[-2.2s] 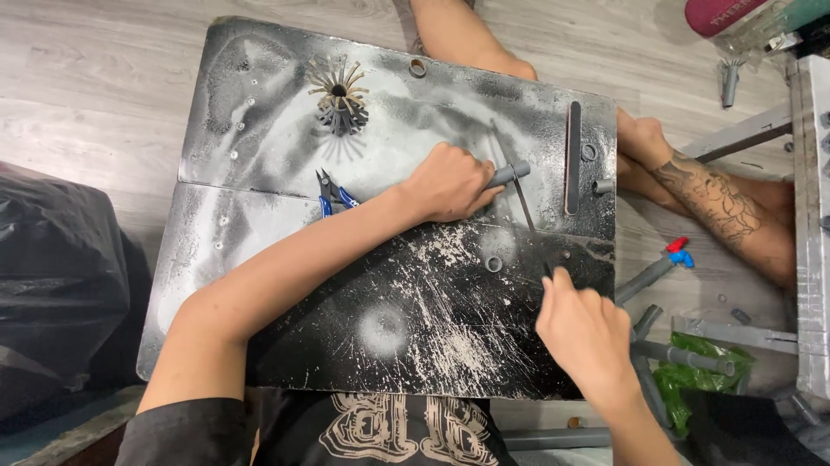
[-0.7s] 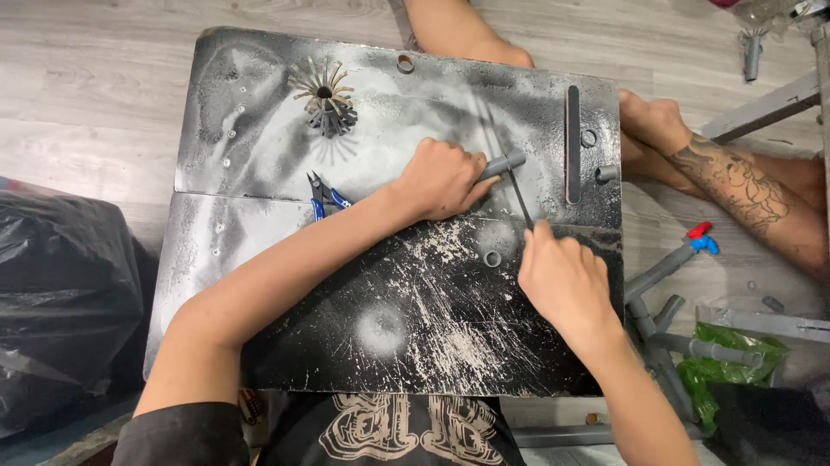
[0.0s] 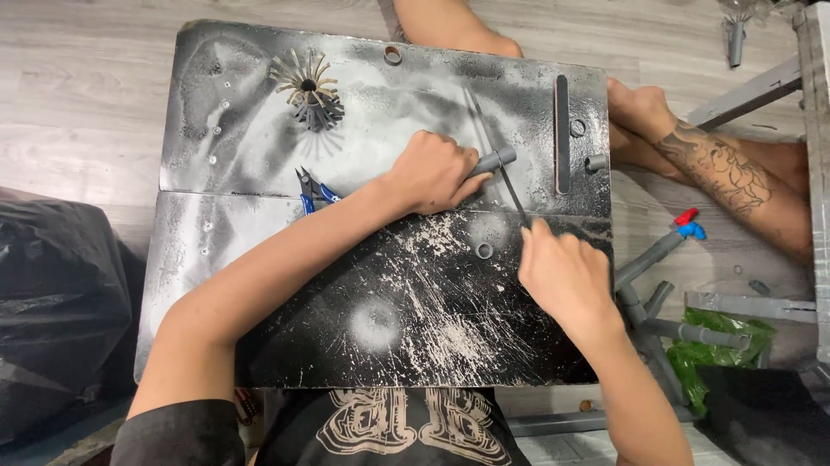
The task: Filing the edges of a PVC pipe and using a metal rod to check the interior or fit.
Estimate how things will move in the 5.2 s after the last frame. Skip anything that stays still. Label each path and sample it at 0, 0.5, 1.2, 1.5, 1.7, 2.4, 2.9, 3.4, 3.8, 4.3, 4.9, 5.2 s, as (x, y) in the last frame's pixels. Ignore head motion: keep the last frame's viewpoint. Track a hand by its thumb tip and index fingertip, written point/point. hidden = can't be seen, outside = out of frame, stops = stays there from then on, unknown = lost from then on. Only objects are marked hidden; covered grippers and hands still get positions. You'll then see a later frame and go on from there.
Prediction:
thin metal hacksaw blade: (503, 172) (507, 186) (494, 154) (513, 192) (490, 141) (511, 188) (500, 171) (481, 110) (475, 109) (523, 127) (498, 128) (498, 128)
grey PVC pipe: (486, 163) (483, 161) (482, 162) (481, 154) (482, 162) (483, 157) (482, 161) (484, 145) (477, 148) (483, 145) (491, 167) (491, 170)
left hand: (481, 176)/(460, 164) (479, 171)/(457, 162) (480, 174)/(458, 162) (482, 161)/(453, 167) (483, 174)/(458, 164) (479, 168)/(455, 160) (478, 173)/(456, 163) (479, 160)/(456, 150) (476, 160)/(450, 157) (477, 154)/(460, 143) (482, 157)/(480, 141) (491, 164)/(489, 151)
right hand: (529, 234)/(538, 230) (531, 256)/(543, 249) (517, 219)/(529, 212) (553, 277)/(566, 277) (517, 215)/(527, 209) (548, 268)/(560, 260) (528, 243)/(542, 237) (514, 189)/(524, 200) (507, 194)/(517, 201) (532, 191)/(542, 203) (500, 188)/(519, 170) (499, 188)/(516, 177)

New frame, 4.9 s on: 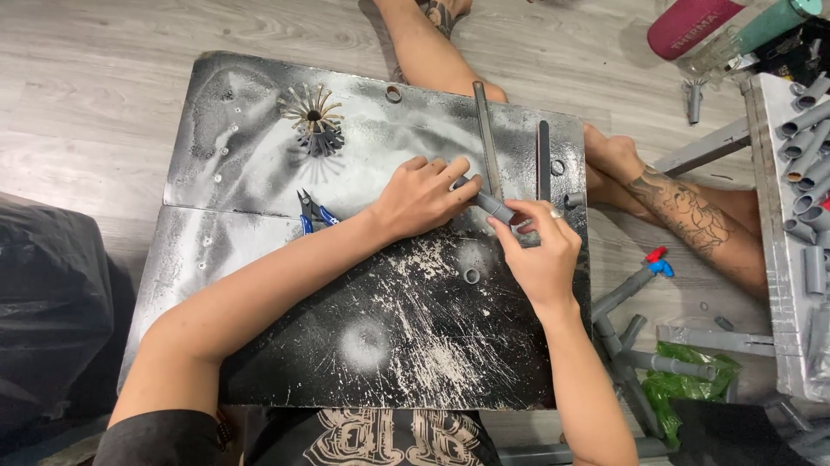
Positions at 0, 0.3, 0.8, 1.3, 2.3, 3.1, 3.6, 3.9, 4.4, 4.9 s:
thin metal hacksaw blade: (492, 163) (492, 163) (492, 163) (492, 163) (492, 164) (504, 163) (497, 155) (486, 161) (475, 167) (475, 169)
grey PVC pipe: (482, 199) (483, 202) (482, 209) (481, 210) (474, 187) (461, 185) (461, 179) (459, 175) (457, 165) (458, 162)
left hand: (475, 189)/(473, 175) (483, 196)/(481, 184) (487, 203)/(479, 199) (484, 198)/(476, 200) (470, 191)/(460, 177) (460, 190)/(455, 173) (459, 184)/(453, 170) (459, 180)/(448, 168) (462, 170)/(446, 160) (463, 169)/(447, 157)
right hand: (491, 219)/(509, 203) (490, 218)/(506, 209) (489, 219)/(503, 211) (486, 221)/(502, 206) (495, 229)/(513, 221) (522, 223)/(527, 218) (515, 226)/(514, 230) (507, 228)/(507, 233) (497, 234)/(500, 236) (498, 238)/(503, 239)

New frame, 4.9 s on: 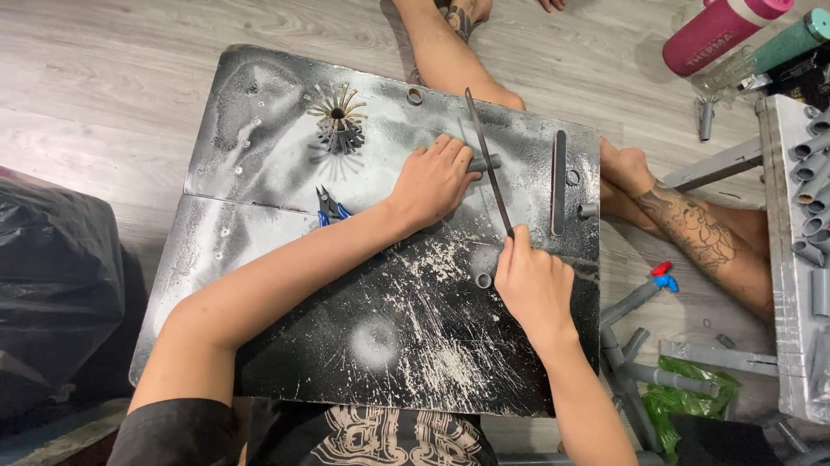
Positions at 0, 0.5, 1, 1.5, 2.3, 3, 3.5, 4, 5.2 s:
thin metal hacksaw blade: (492, 172) (494, 172) (498, 183) (498, 185) (522, 182) (524, 181) (523, 182) (520, 185) (514, 191)
grey PVC pipe: (473, 164) (479, 164) (480, 174) (480, 178) (506, 168) (506, 167) (503, 169) (503, 167) (501, 175)
blue-handled flush cutters: (329, 210) (329, 210) (329, 210) (329, 210) (439, 205) (460, 184) (490, 157) (497, 161) (493, 173)
left hand: (478, 171)/(462, 158) (483, 170)/(472, 156) (480, 175)/(475, 155) (440, 151)/(463, 126) (432, 198)/(443, 196) (441, 212)/(445, 197) (468, 177)/(472, 154) (498, 171)/(489, 156) (501, 180)/(483, 164)
right hand: (510, 242)/(514, 243) (511, 243)/(514, 245) (511, 245)/(519, 250) (516, 248)/(523, 248) (539, 241)/(539, 245) (533, 244)/(537, 247) (531, 242)/(535, 248) (531, 241)/(537, 247) (519, 252)/(531, 247)

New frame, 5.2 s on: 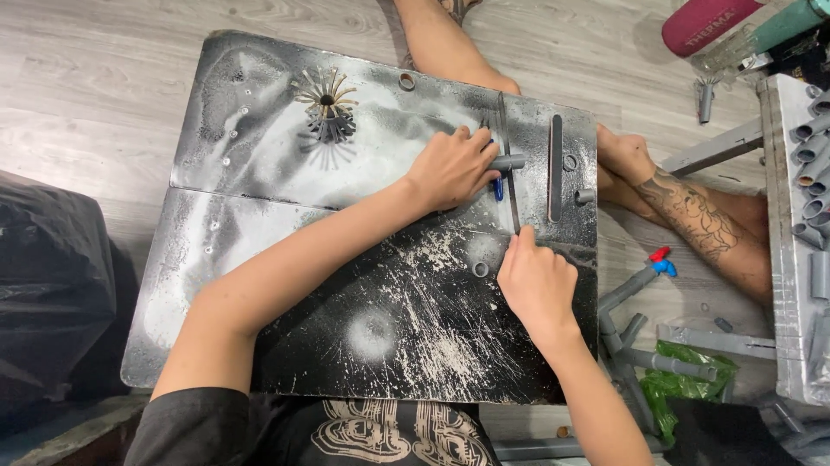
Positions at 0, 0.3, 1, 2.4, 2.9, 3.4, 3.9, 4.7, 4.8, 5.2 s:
thin metal hacksaw blade: (510, 179) (511, 190) (506, 158) (513, 184) (503, 154) (505, 151) (513, 182) (509, 162) (516, 193) (516, 198)
right hand: (516, 241)/(528, 235) (523, 254)/(531, 252) (520, 214)/(530, 219) (532, 235)/(541, 244) (516, 211)/(527, 229) (518, 211)/(529, 230) (522, 240)/(538, 261) (520, 225)/(536, 243) (533, 253)/(549, 274) (528, 259)/(542, 282)

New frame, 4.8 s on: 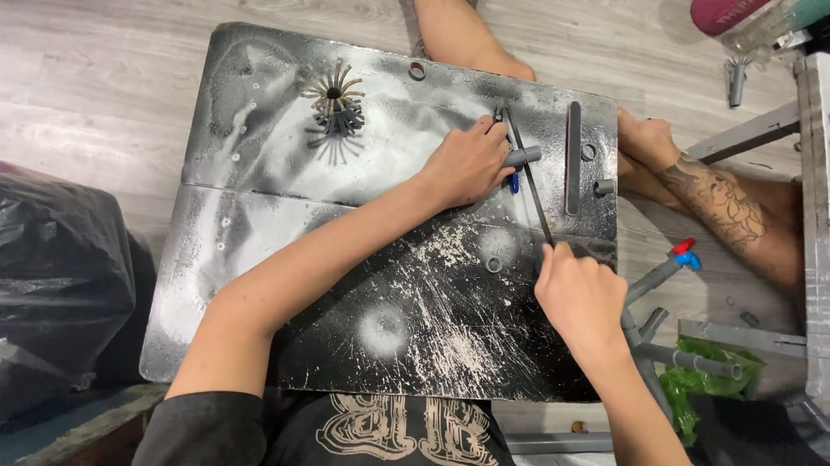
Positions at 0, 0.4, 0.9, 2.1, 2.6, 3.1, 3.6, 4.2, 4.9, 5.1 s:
thin metal hacksaw blade: (532, 188) (532, 194) (533, 191) (529, 174) (531, 188) (526, 161) (566, 141) (531, 150) stops
grey PVC pipe: (514, 158) (513, 159) (513, 159) (515, 158) (516, 159) (516, 159) (508, 154) (505, 178) stops
short grey PVC pipe offcut: hidden hidden hidden hidden hidden hidden (534, 145) (532, 185) (535, 192) (536, 194)
left hand: (509, 165)/(488, 148) (510, 166)/(487, 150) (510, 164)/(488, 151) (506, 164)/(493, 146) (508, 166)/(494, 148) (507, 167)/(494, 146) (504, 164)/(487, 148) (499, 178)/(491, 163) (510, 178)/(506, 159) (511, 172)/(506, 156)
right hand: (549, 250)/(566, 271) (544, 257)/(558, 279) (549, 257)/(563, 277) (534, 237)/(548, 259) (542, 255)/(556, 276) (540, 222)/(552, 246) (559, 203)/(565, 214) (524, 193)/(537, 173) (526, 200)/(537, 184) (526, 200)/(535, 185)

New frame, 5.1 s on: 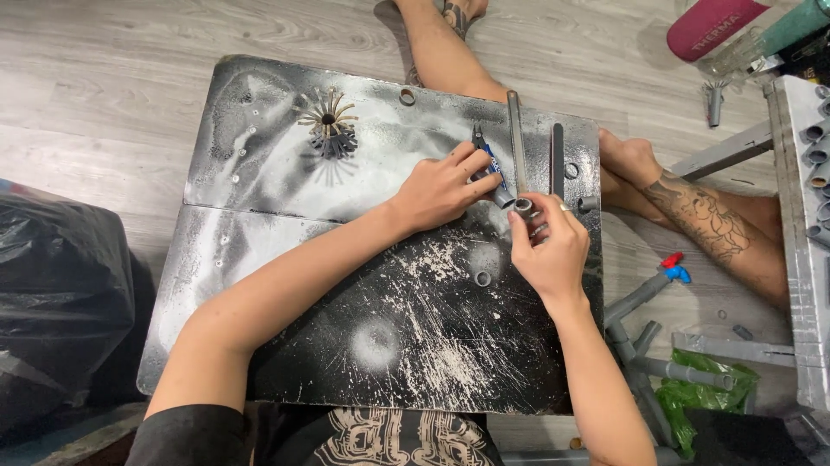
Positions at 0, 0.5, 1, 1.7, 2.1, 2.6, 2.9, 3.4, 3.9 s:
grey PVC pipe: (497, 193) (502, 200) (496, 202) (489, 190) (488, 191) (486, 192) (486, 191) (474, 191) (476, 189)
short grey PVC pipe offcut: (524, 207) (524, 215) (520, 216) (522, 215) (515, 217) (505, 221) stops
left hand: (499, 187)/(494, 172) (497, 181)/(503, 179) (496, 190)/(493, 183) (500, 189)/(499, 173) (502, 195)/(495, 179) (497, 196)/(489, 181) (503, 195)/(502, 178) (478, 195)/(480, 178) (475, 195)/(479, 180)
right hand: (515, 213)/(522, 199) (521, 220)/(518, 211) (514, 219)/(521, 214) (513, 211)/(526, 211) (502, 217)/(522, 203) (494, 220)/(502, 210) stops

